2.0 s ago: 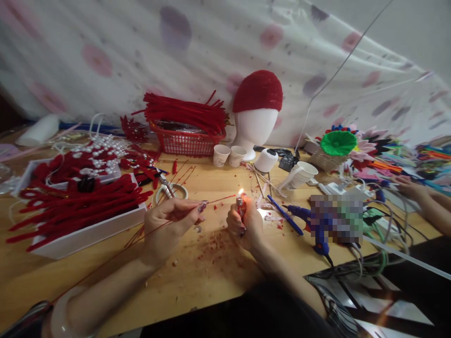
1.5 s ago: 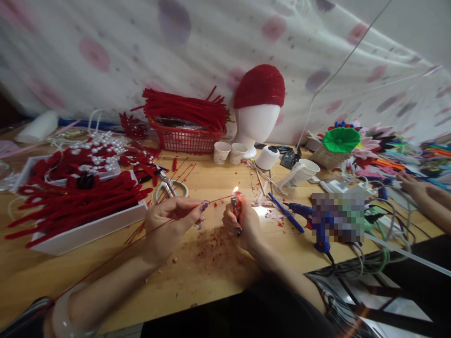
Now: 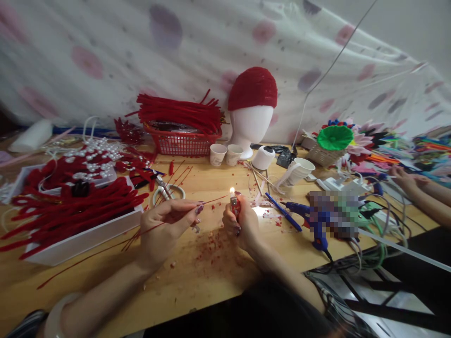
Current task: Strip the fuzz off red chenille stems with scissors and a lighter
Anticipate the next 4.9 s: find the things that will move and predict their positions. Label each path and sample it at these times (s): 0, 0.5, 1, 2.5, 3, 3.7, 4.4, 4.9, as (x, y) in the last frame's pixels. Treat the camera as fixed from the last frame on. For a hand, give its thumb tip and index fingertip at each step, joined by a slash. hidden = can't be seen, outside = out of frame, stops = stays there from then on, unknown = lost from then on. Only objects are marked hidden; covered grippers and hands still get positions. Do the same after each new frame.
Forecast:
thin red chenille stem wire: (161, 223) (162, 224) (161, 223) (162, 222) (164, 224) (182, 237) (169, 211) (165, 208)
red lighter: (235, 210) (227, 213) (228, 213) (240, 206) (227, 222) (188, 270) (209, 239) (224, 206)
left hand: (199, 210)/(197, 207) (200, 209)/(199, 207) (199, 207)/(197, 204) (199, 207)/(196, 206) (192, 200)/(193, 203) (205, 215)/(209, 216) (195, 203)/(194, 202) (193, 199)/(189, 199)
right hand: (233, 191)/(235, 220) (226, 196)/(227, 224) (226, 196)/(227, 224) (253, 186)/(240, 216) (199, 226)/(205, 222) (185, 247)/(170, 246) (191, 243)/(195, 226) (214, 198)/(208, 210)

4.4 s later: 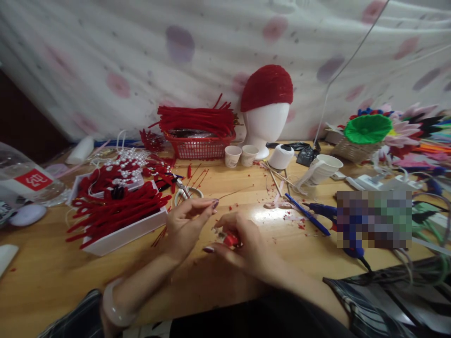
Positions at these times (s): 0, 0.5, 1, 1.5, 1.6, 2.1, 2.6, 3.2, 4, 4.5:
thin red chenille stem wire: (190, 212) (187, 210) (199, 217) (186, 214) (186, 214) (187, 218) (187, 220) (186, 214) (190, 212) (187, 218)
red lighter: (228, 239) (241, 207) (248, 205) (240, 214) (241, 215) (243, 211) (237, 214) (244, 211) (240, 213) (262, 247)
left hand: (214, 205)/(213, 203) (211, 200)/(208, 201) (221, 209)/(219, 214) (208, 200)/(207, 202) (209, 202)/(208, 203) (211, 204)/(211, 208) (214, 205)/(212, 209) (213, 204)/(210, 212) (214, 205)/(212, 210) (212, 203)/(212, 207)
right hand: (212, 243)/(215, 227) (231, 200)/(226, 211) (232, 201)/(238, 211) (239, 198)/(243, 224) (238, 201)/(243, 222) (241, 201)/(242, 217) (235, 203)/(233, 221) (242, 198)/(241, 217) (239, 196)/(238, 218) (232, 238)/(248, 250)

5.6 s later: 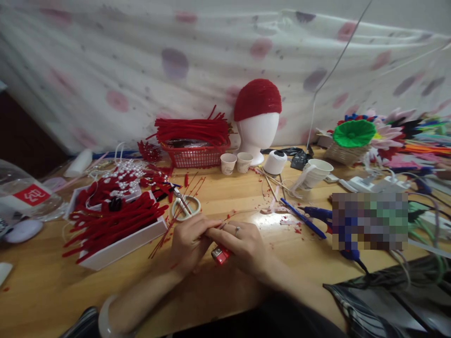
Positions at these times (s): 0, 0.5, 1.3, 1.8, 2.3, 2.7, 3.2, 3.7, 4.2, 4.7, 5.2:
thin red chenille stem wire: (210, 233) (209, 229) (212, 222) (193, 211) (196, 216) (197, 218) (198, 218) (200, 219) stops
red lighter: (221, 254) (226, 242) (222, 236) (235, 220) (241, 217) (238, 219) (230, 225) (229, 224) (241, 214) (240, 215) (230, 225)
left hand: (219, 229)/(225, 225) (217, 223)/(221, 214) (216, 220)/(212, 239) (196, 207)/(199, 227) (197, 214)/(202, 236) (199, 216)/(203, 239) (200, 216)/(204, 240) (202, 216)/(205, 240) (202, 218)/(207, 235) stops
right hand: (219, 238)/(205, 234) (223, 234)/(212, 225) (229, 226)/(215, 226) (233, 209)/(236, 229) (239, 208)/(239, 223) (236, 209)/(235, 226) (227, 214)/(228, 234) (227, 213)/(228, 233) (239, 202)/(240, 220) (238, 204)/(236, 221) (227, 213)/(231, 235)

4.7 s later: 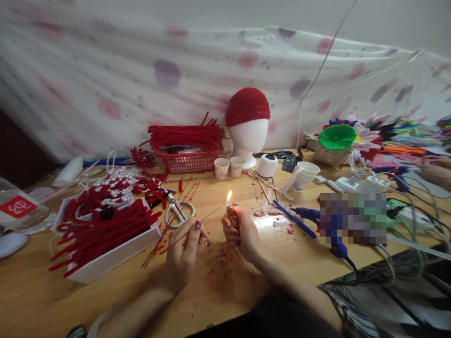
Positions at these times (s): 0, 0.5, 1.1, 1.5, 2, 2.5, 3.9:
thin red chenille stem wire: (196, 225) (196, 226) (196, 225) (197, 224) (203, 223) (211, 235) (211, 217)
red lighter: (233, 219) (223, 229) (236, 218) (243, 220) (276, 239) (213, 275) (228, 237)
left hand: (197, 223)/(204, 240) (197, 223)/(204, 239) (196, 222)/(204, 238) (196, 223)/(204, 237) (198, 229)/(208, 240) (211, 228)/(212, 241) (208, 230)/(208, 245)
right hand: (231, 208)/(229, 225) (220, 217)/(225, 238) (233, 208)/(233, 224) (245, 207)/(241, 231) (254, 236)/(260, 248) (204, 271)/(188, 260) (215, 237)/(204, 226)

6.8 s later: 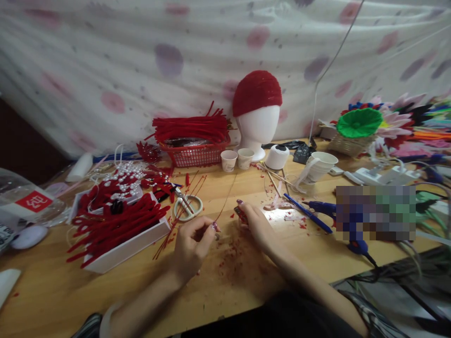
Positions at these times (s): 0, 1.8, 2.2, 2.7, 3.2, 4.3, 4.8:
thin red chenille stem wire: (217, 218) (229, 222) (233, 225) (234, 222) (248, 231) (236, 208) (229, 214)
red lighter: (241, 214) (260, 202) (256, 230) (253, 229) (268, 253) (282, 226) (277, 215)
left hand: (215, 225)/(218, 235) (223, 238)/(227, 248) (225, 246)/(231, 252) (227, 245)/(228, 256) (221, 209)/(223, 216) (196, 191)/(200, 195) (199, 204)/(193, 229)
right hand: (239, 202)/(242, 216) (244, 204)/(254, 216) (235, 239)/(233, 242) (232, 237)/(233, 242) (263, 259)/(271, 267) (277, 224)/(269, 226) (272, 212)/(263, 213)

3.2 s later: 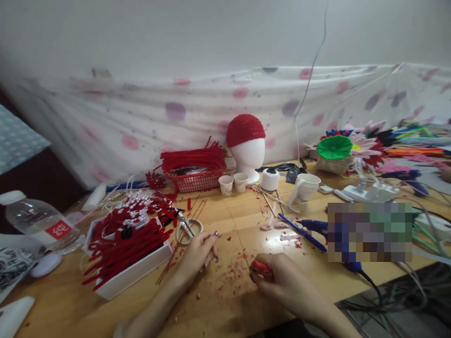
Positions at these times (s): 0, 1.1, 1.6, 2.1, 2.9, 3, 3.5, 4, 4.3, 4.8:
thin red chenille stem wire: (243, 250) (230, 227) (224, 233) (218, 218) stops
red lighter: (261, 270) (272, 242) (267, 232) (264, 216) (251, 217) (250, 217) (249, 219) (243, 224) (240, 225) (252, 217)
left hand: (218, 229)/(221, 237) (195, 212)/(199, 217) (198, 225)/(193, 248) (197, 222)/(192, 240) stops
right hand: (258, 277)/(265, 285) (267, 241)/(261, 244) (262, 230)/(255, 232) (256, 214)/(253, 216) (247, 210)/(250, 223) (246, 210)/(250, 223) (245, 210)/(248, 225) (239, 213)/(242, 230) (237, 214)/(240, 231) (248, 208)/(251, 223)

